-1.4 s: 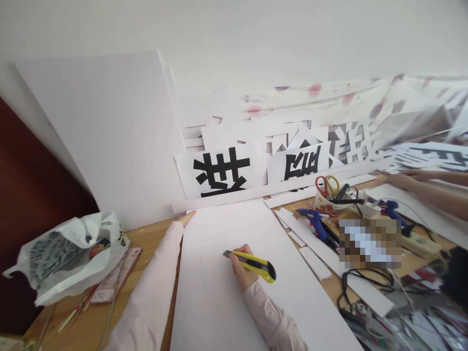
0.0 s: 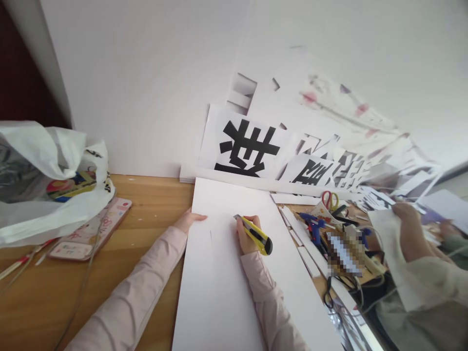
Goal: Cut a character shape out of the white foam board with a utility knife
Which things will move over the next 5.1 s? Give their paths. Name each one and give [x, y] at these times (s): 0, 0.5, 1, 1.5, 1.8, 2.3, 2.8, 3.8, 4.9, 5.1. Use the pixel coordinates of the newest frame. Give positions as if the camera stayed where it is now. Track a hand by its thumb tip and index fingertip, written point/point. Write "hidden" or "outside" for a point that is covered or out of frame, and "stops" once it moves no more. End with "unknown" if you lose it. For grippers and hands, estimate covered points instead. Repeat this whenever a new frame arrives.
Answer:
yellow utility knife: [254, 234] [243, 232] [251, 221] [252, 222] [256, 229] [258, 233] [260, 239] [264, 252] [269, 265] [269, 267]
white foam board sheet: [241, 268] [240, 267] [243, 276] [243, 284] [243, 286] [241, 289] [238, 295] [243, 301] stops
right hand: [240, 217]/[243, 221] [232, 218]/[237, 221] [236, 218]/[240, 221] [236, 221]/[241, 222] [236, 227]/[242, 229] [238, 232]/[244, 234] [240, 237]/[246, 239] [241, 244]/[248, 248] [243, 254]/[250, 259] [243, 257]/[250, 260]

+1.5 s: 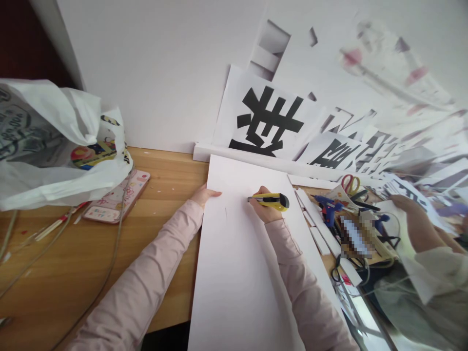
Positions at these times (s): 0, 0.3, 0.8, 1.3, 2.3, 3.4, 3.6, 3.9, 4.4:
yellow utility knife: [269, 201] [273, 208] [275, 211] [277, 218] [281, 230] [286, 241] stops
white foam board sheet: [254, 255] [254, 257] [254, 260] [254, 264] [257, 270] stops
right hand: [252, 199]/[257, 200] [253, 204]/[258, 207] [255, 209]/[260, 212] [257, 214]/[263, 216] [258, 220]/[264, 225] [259, 230]/[266, 234] [259, 232]/[266, 236] stops

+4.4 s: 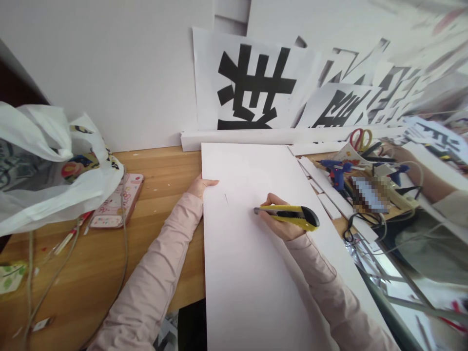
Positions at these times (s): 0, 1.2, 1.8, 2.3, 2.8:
yellow utility knife: [289, 214] [326, 177] [243, 208] stops
white foam board sheet: [265, 247] [260, 230] [262, 214] stops
right hand: [260, 211]/[267, 213] [294, 165]/[286, 171] [242, 194]/[234, 186] [248, 192]/[240, 181] [243, 191]/[237, 185]

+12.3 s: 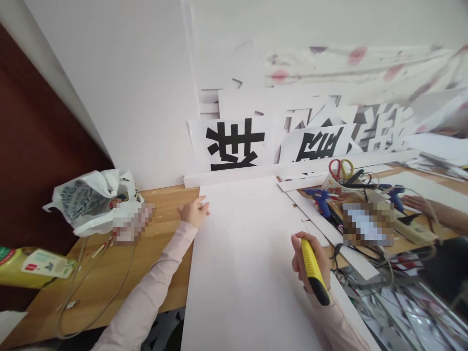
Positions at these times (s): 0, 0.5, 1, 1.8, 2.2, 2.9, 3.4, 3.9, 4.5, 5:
yellow utility knife: [312, 270] [316, 253] [302, 241] [263, 224] [259, 224] [256, 225] [250, 230] [246, 234] [247, 241] [245, 248]
right hand: [292, 235]/[293, 236] [299, 231]/[286, 230] [269, 223]/[272, 225] [243, 213]/[246, 216] [240, 213]/[244, 218] [238, 214]/[243, 217] [236, 217]/[239, 220] [234, 219]/[239, 223] [233, 225]/[239, 230] [232, 229]/[237, 235]

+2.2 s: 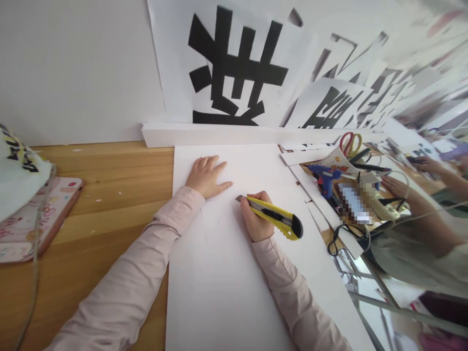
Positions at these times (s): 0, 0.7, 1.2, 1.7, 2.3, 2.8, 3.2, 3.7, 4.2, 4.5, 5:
yellow utility knife: [272, 214] [269, 217] [261, 225] [258, 230] [261, 243] [260, 256] [260, 265] [260, 271] [266, 227] [264, 226] [250, 233]
right hand: [244, 197]/[249, 203] [241, 198]/[246, 202] [238, 202]/[243, 207] [236, 206]/[243, 213] [236, 215]/[244, 223] [235, 223]/[243, 232] [235, 228]/[243, 236] [235, 234]/[242, 241] [238, 203]/[246, 205] [237, 204]/[245, 206] [233, 207]/[241, 213]

